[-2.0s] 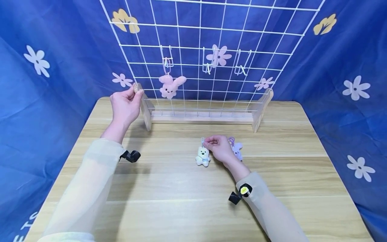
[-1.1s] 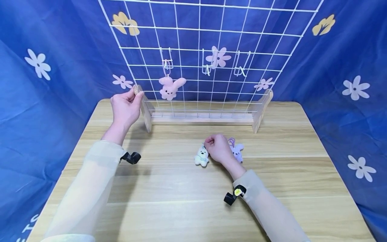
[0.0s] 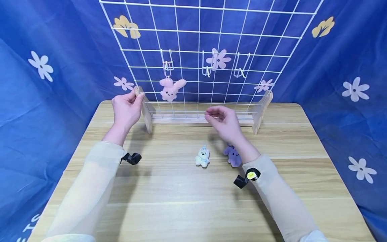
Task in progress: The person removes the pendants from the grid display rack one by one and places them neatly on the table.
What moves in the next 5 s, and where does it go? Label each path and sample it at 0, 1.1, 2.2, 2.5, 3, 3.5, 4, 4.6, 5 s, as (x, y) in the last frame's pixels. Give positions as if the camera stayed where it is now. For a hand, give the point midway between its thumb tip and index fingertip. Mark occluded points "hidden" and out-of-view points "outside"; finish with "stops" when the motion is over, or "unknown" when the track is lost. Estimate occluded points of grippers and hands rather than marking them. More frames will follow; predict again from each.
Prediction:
right hand: (196, 114) (187, 98) (176, 87) (169, 83) (164, 76) (160, 72) (157, 70) (155, 67) (156, 67)

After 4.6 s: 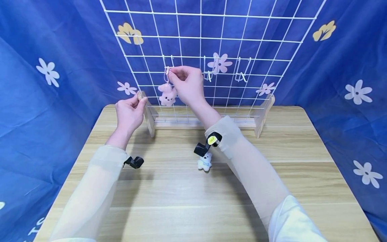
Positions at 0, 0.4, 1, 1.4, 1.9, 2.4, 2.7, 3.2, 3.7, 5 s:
pink plush bunny pendant: (168, 95) (171, 96) (173, 95) (174, 98) (175, 99) (174, 101) (174, 102) (174, 115) (178, 129) (181, 158)
right hand: (158, 71) (158, 72) (158, 71) (158, 71) (159, 72) (158, 74) (158, 77) (159, 91) (163, 110) (167, 145)

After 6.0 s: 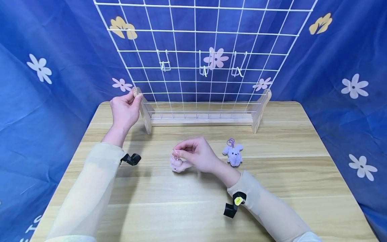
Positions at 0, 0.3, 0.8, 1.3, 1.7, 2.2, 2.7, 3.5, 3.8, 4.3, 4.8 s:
pink plush bunny pendant: (180, 164) (179, 164) (178, 161) (177, 160) (176, 159) (177, 158) (175, 158) (174, 157) stops
right hand: (163, 154) (163, 153) (163, 145) (162, 142) (162, 138) (162, 137) (160, 136) (158, 136) (158, 137) (160, 137) (162, 137)

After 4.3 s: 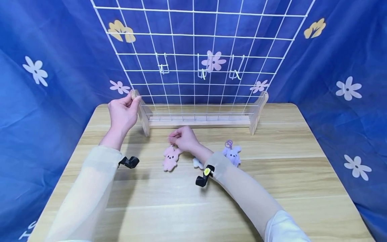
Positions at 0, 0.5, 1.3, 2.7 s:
right hand: (158, 139) (160, 139) (164, 138) (176, 131)

